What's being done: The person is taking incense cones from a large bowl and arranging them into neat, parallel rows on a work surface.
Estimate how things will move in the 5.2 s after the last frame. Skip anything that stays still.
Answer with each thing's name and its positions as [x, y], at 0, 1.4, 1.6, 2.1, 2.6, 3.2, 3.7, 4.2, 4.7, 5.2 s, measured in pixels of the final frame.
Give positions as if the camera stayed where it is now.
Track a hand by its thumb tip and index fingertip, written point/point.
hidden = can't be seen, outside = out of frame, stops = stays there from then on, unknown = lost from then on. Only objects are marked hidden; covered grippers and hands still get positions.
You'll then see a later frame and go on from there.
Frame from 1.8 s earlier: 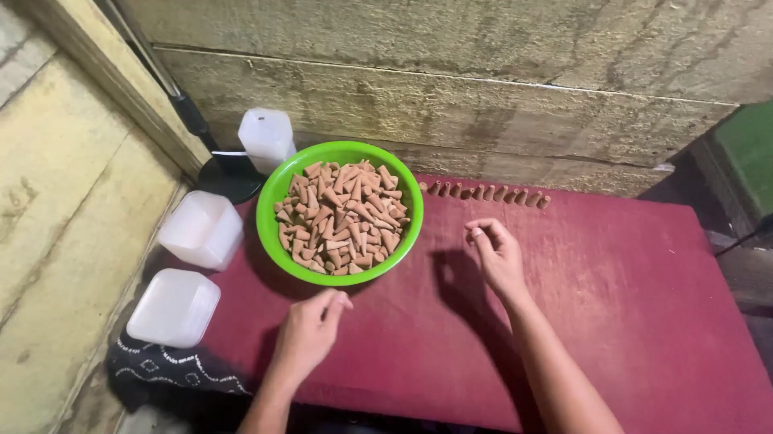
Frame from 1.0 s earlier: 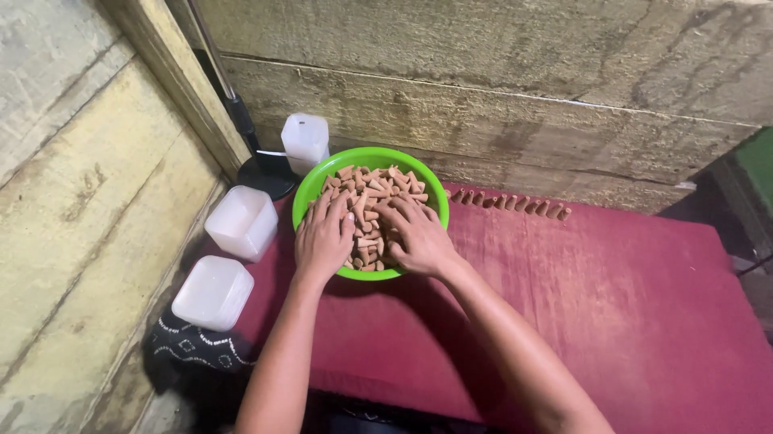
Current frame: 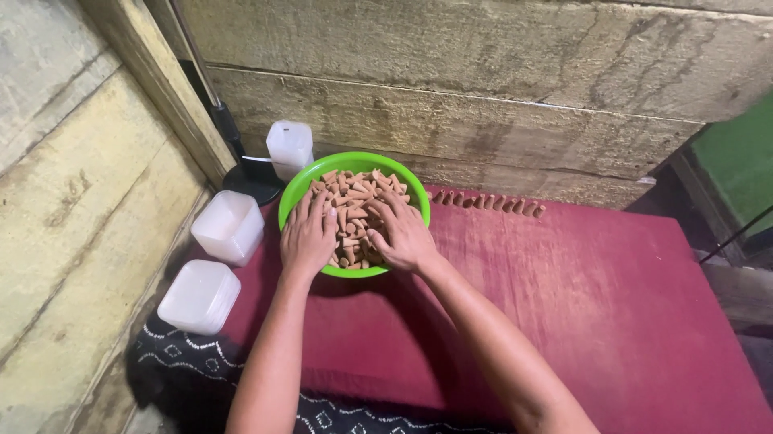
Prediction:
brown incense cone: hidden hidden hidden hidden hidden hidden hidden hidden [317, 187] [418, 217]
brown incense cone: hidden hidden hidden hidden hidden hidden hidden hidden [373, 180] [469, 223]
left hand: [333, 211]/[326, 191] [344, 214]/[329, 192] [342, 214]/[326, 193] [342, 211]/[328, 190] [332, 212]/[326, 188] [337, 207]/[338, 191] [336, 198]/[334, 187] [328, 203]/[331, 190] [334, 182]/[333, 177] [421, 223]/[424, 203]
right hand: [367, 234]/[367, 203] [369, 236]/[369, 204] [367, 237]/[366, 208] [368, 238]/[367, 207] [394, 210]/[387, 203] [367, 207]/[365, 199] [390, 189]/[384, 182] [367, 197]/[361, 188] [375, 181]/[373, 175] [469, 221]/[469, 212]

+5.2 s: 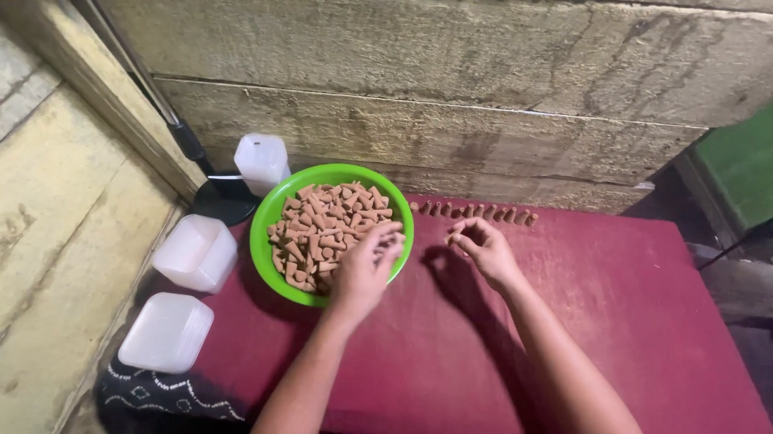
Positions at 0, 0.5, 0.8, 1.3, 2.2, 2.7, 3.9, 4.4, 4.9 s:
brown incense cone: [391, 241] hidden hidden hidden [433, 237] [433, 237] [433, 237] [433, 237] hidden
brown incense cone: [451, 239] [469, 246] [446, 234] [441, 236] stops
brown incense cone: hidden hidden hidden hidden hidden hidden [323, 225] [391, 214] hidden
brown incense cone: hidden hidden hidden hidden hidden hidden [414, 222] [471, 226] [474, 236]
left hand: [395, 247]/[398, 226] [439, 244]/[442, 237] [434, 239]/[435, 233] [430, 240]/[430, 233] [436, 275]/[422, 236] [375, 329]/[371, 298] [333, 228]/[334, 221] [399, 226]/[401, 209] [453, 231]/[452, 228]
right hand: [451, 237]/[450, 227] [474, 245]/[475, 235] [447, 237]/[447, 225] [441, 241]/[443, 236] [455, 240]/[452, 228] [414, 231]/[414, 231] [418, 224]/[416, 213] [471, 229]/[472, 211] [473, 237]/[473, 226]

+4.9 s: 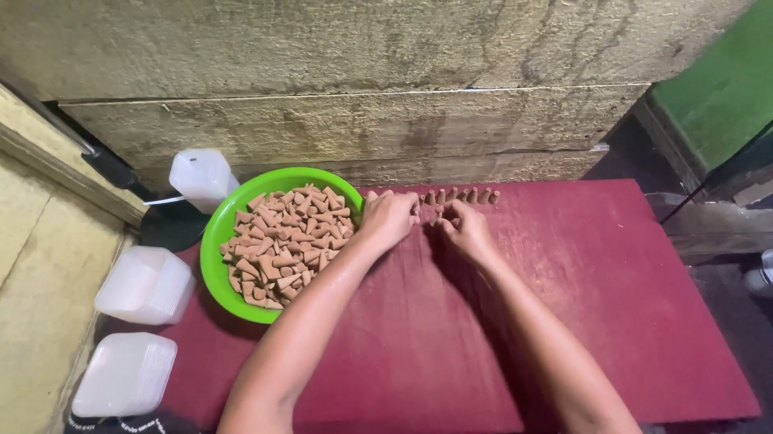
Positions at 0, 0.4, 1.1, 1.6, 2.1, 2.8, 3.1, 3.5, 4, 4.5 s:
brown incense cone: hidden hidden hidden hidden hidden hidden hidden [252, 205] [253, 199] [284, 210]
brown incense cone: hidden hidden hidden hidden hidden hidden hidden hidden [304, 203] [377, 210]
left hand: [415, 221]/[413, 217] [416, 221]/[418, 218] [416, 219]/[423, 218] [418, 219]/[420, 220] [417, 220]/[418, 218] [266, 247]/[267, 249] [249, 219]/[246, 206] [263, 209]/[266, 204] [262, 201]/[264, 182] [287, 215]/[293, 203]
right hand: [437, 223]/[436, 212] [434, 226]/[434, 216] [430, 232]/[430, 221] [428, 236]/[430, 226] [433, 234]/[434, 222] [338, 206]/[336, 200] [291, 209]/[293, 203] [307, 214]/[301, 207] [301, 207]/[299, 196] [378, 210]/[373, 196]

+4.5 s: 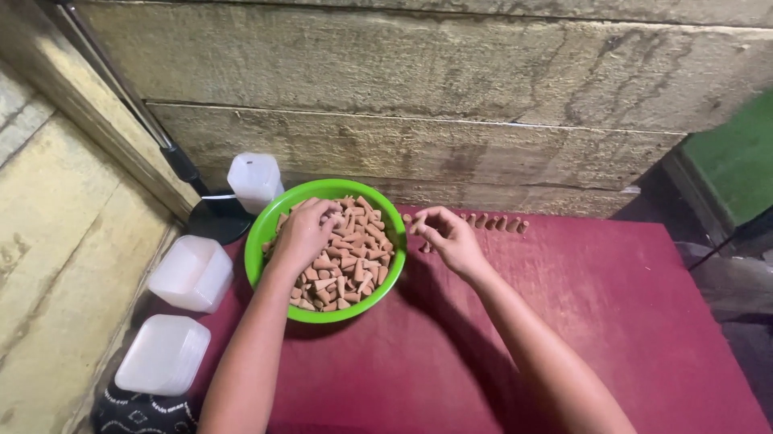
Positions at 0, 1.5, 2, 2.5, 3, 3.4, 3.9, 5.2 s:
brown incense cone: [331, 217] hidden hidden hidden [461, 251] stops
brown incense cone: [414, 227] [478, 244] [476, 245] [487, 255] [470, 251] stops
left hand: [333, 222]/[339, 212] [465, 241]/[477, 227] [465, 247]/[479, 224] [477, 245]/[482, 223] [401, 261]/[401, 257] [380, 293]/[391, 281] [380, 291]/[377, 292] [328, 203]/[329, 204]
right hand: [418, 227]/[414, 213] [479, 250]/[479, 243] [474, 253]/[476, 247] [488, 262]/[489, 252] [502, 303]/[501, 293] [499, 307]/[499, 296] [507, 313]/[498, 291] [499, 316]/[493, 293]

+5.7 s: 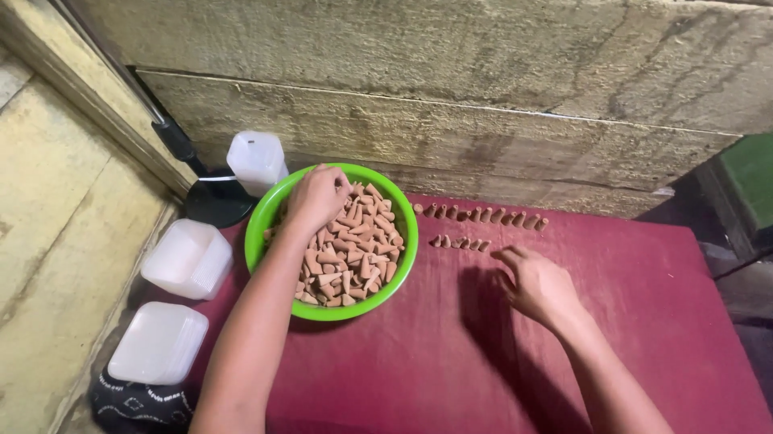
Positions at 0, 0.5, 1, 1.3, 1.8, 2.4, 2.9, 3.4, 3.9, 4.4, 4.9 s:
brown incense cone: hidden [294, 214] [290, 213] [290, 214] [290, 215] [290, 213] [348, 216] [511, 231] [518, 246] [518, 246] [512, 248]
brown incense cone: hidden hidden hidden [359, 208] [371, 190] [412, 195] [512, 229] [554, 243] [533, 249] [528, 248] [524, 251]
left hand: [346, 189]/[347, 193] [294, 210]/[296, 208] [289, 209]/[296, 209] [290, 208]/[296, 206] [290, 207]/[295, 205] [293, 215]/[295, 207] [353, 221]/[353, 208] [511, 241]/[514, 233] [515, 252]/[512, 247] [512, 252]/[513, 248] [506, 257]/[509, 248]
right hand: [498, 275]/[492, 260] [362, 205]/[356, 201] [372, 217]/[350, 193] [382, 224]/[353, 209] [382, 194]/[373, 190] [414, 195]/[408, 190] [512, 235]/[507, 219] [553, 246]/[555, 234] [530, 254]/[530, 246] [526, 255]/[526, 246] [521, 259]/[524, 251]

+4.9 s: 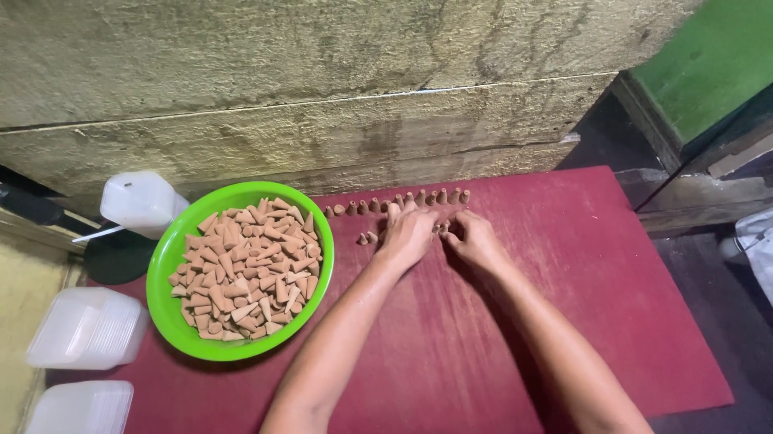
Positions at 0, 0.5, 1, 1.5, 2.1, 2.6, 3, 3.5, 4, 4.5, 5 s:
brown incense cone: hidden hidden hidden hidden hidden [297, 213] [304, 224] [357, 235] [387, 234] [384, 242] [417, 228]
brown incense cone: hidden hidden hidden hidden hidden hidden hidden hidden hidden [255, 213] [229, 195]
left hand: [432, 237]/[434, 228] [435, 239]/[432, 232] [396, 255]/[381, 261] [227, 288]/[228, 294] [251, 208]/[243, 200] [245, 206]/[244, 206] [249, 208]/[229, 198] [247, 208]/[244, 203] [243, 203]/[250, 209] [256, 219]/[254, 216] [229, 202]/[226, 187]
right hand: [445, 237]/[446, 228] [449, 235]/[448, 221] [445, 205]/[449, 222] [308, 218]/[302, 212] [299, 212]/[299, 206] [294, 218]/[298, 204] [303, 233]/[306, 219] [357, 233]/[357, 217] [388, 230]/[389, 216] [385, 237]/[383, 221] [416, 229]/[419, 217]

